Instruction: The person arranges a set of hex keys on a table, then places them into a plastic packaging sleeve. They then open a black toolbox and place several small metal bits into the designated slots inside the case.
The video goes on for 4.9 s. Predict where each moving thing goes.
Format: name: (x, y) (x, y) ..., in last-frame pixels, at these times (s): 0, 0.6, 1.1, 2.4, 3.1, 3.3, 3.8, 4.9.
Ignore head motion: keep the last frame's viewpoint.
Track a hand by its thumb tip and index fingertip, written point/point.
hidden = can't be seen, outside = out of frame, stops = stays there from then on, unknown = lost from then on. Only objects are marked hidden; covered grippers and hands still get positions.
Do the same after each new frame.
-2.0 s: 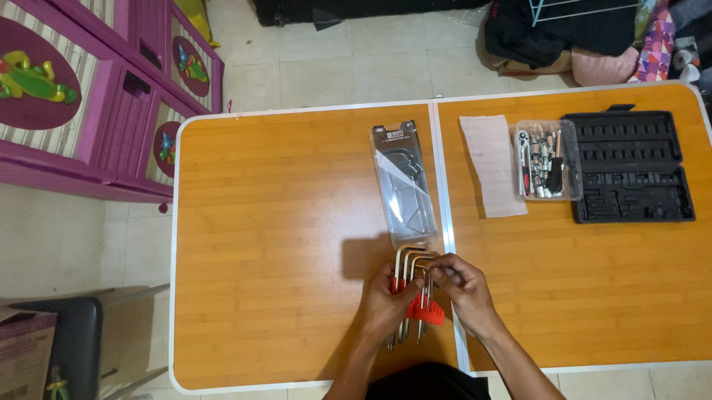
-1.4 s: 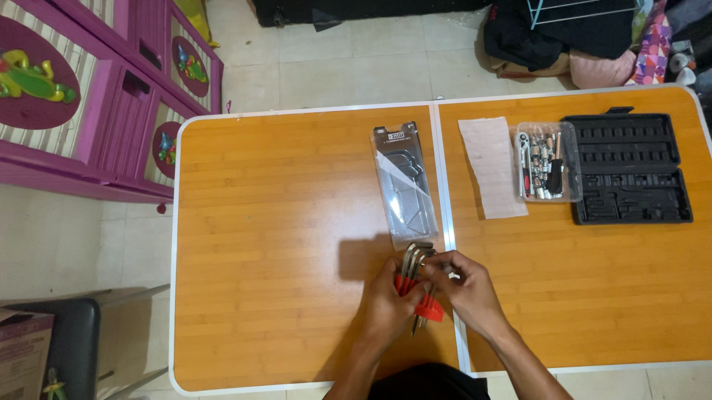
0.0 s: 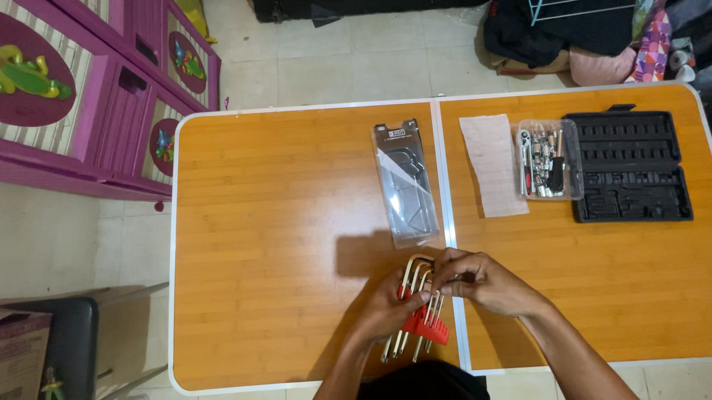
left hand: (428, 293)/(418, 277) (428, 292)/(423, 274) (435, 298)/(422, 271) (423, 291)/(422, 265) (427, 292)/(430, 278) (431, 290)/(434, 271) (448, 330)/(443, 278) (439, 323)/(430, 312)
right hand: (441, 291)/(434, 293) (445, 287)/(439, 272) (447, 286)/(436, 279) (427, 284)/(429, 292) (446, 274)/(428, 271) (447, 283)/(429, 273) (445, 290)/(431, 274) (439, 294)/(438, 304)

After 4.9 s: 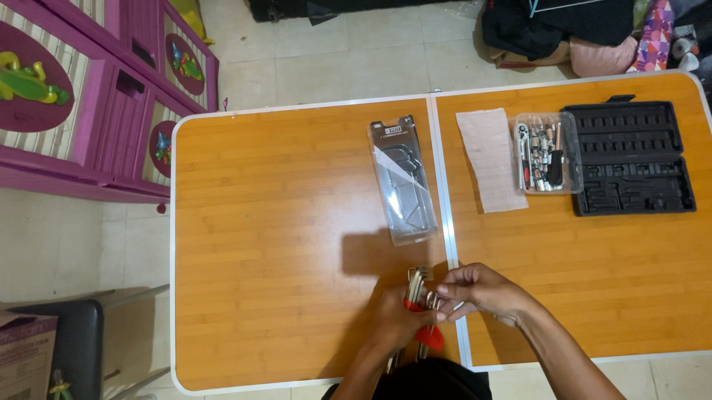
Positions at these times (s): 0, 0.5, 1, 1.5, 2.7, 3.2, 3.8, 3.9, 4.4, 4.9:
hex key set in red holder: (421, 317) (420, 316) (420, 316) (420, 315) (412, 308) (404, 307) (403, 306) (403, 307) (403, 305) (391, 301)
left hand: (441, 317)/(432, 306) (437, 326)/(428, 306) (438, 320)/(431, 313) (437, 314)/(435, 310) (428, 300)/(422, 290) (415, 292)/(415, 291) (416, 290)/(414, 288) (416, 291)/(416, 289) (416, 290)/(417, 285) (406, 287)/(406, 278)
right hand: (440, 288)/(439, 298) (437, 287)/(446, 293) (442, 278)/(442, 284) (445, 280)/(439, 283) (454, 258)/(438, 266) (427, 286)/(423, 255) (428, 282)/(423, 266) (429, 283)/(423, 268) (430, 281)/(424, 262) (441, 269)/(438, 253)

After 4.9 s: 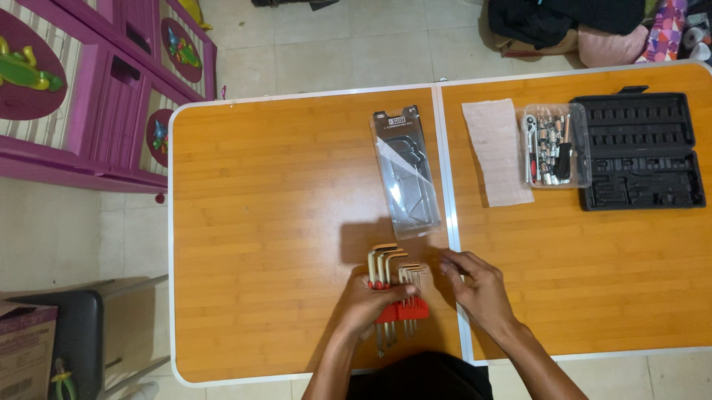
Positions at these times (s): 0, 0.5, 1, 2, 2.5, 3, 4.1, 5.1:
small hex key: hidden (420, 277) (421, 269) (420, 266) (416, 282) (415, 288) (417, 292) hidden
right hand: (446, 269)/(443, 253) (419, 270)/(415, 257) (432, 273)/(419, 252) (435, 257)/(427, 244) (433, 273)/(418, 257) (429, 278)/(420, 267) (422, 271)/(429, 256) (426, 272)/(426, 261)

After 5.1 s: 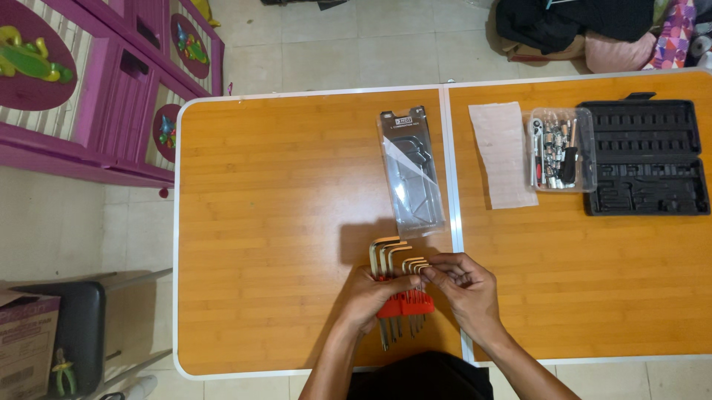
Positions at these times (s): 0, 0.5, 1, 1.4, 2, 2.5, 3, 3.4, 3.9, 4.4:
left hand: (415, 280)/(415, 268) (415, 277)/(415, 270) (415, 278)/(416, 271) (416, 279)/(416, 273) (398, 252)/(407, 265) (405, 257)/(408, 266) (401, 253)/(408, 261) (382, 243)/(394, 263) (380, 245)/(393, 263) (386, 244)/(397, 264)
right hand: (430, 272)/(430, 261) (429, 273)/(426, 268) (432, 272)/(426, 271) (433, 269)/(427, 262) (432, 270)/(426, 256) (431, 271)/(425, 258) (448, 257)/(433, 249) (433, 283)/(436, 266) (427, 272)/(424, 264) (425, 271)/(424, 261)

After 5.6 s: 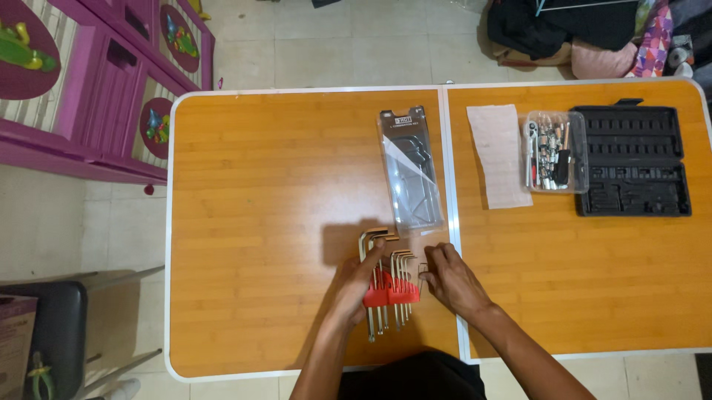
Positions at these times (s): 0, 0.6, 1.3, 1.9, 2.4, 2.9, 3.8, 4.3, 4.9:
small hex key: (421, 278) (421, 273) (432, 252) (415, 258) (411, 271) (413, 285) hidden hidden hidden
left hand: (380, 243)/(389, 260) (383, 244)/(392, 264) (385, 245)/(396, 257) (407, 270)/(403, 264) (410, 280)/(399, 266) (409, 283)/(397, 267) (412, 276)/(406, 261) (414, 278)/(410, 259) (409, 273)/(403, 261)
right hand: (423, 274)/(427, 250) (429, 273)/(425, 265) (446, 243)/(445, 233) (426, 248)/(424, 238) (418, 257)/(417, 249) (422, 267)/(420, 260) (431, 264)/(424, 258) (430, 266)/(422, 264) (442, 267)/(437, 257)

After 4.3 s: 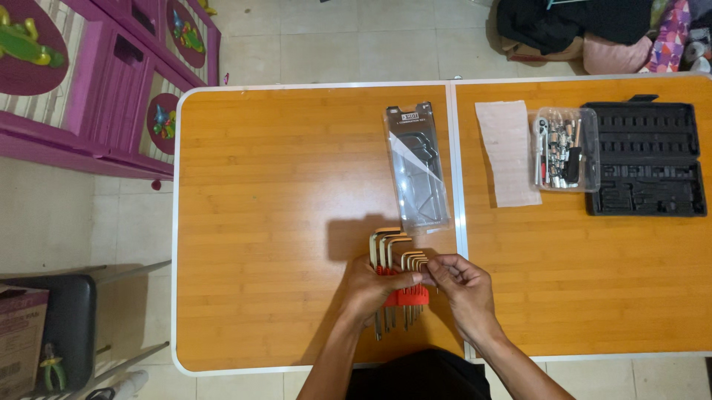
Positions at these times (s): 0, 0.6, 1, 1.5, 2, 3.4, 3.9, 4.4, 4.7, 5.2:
right hand: (434, 265)/(426, 263) (446, 266)/(441, 256) (441, 265)/(438, 256) (441, 262)/(442, 253) (445, 257)/(451, 245) (432, 261)/(434, 256) (437, 258)/(435, 256) (438, 270)/(434, 265) (440, 275)/(438, 274) (438, 277)/(436, 273)

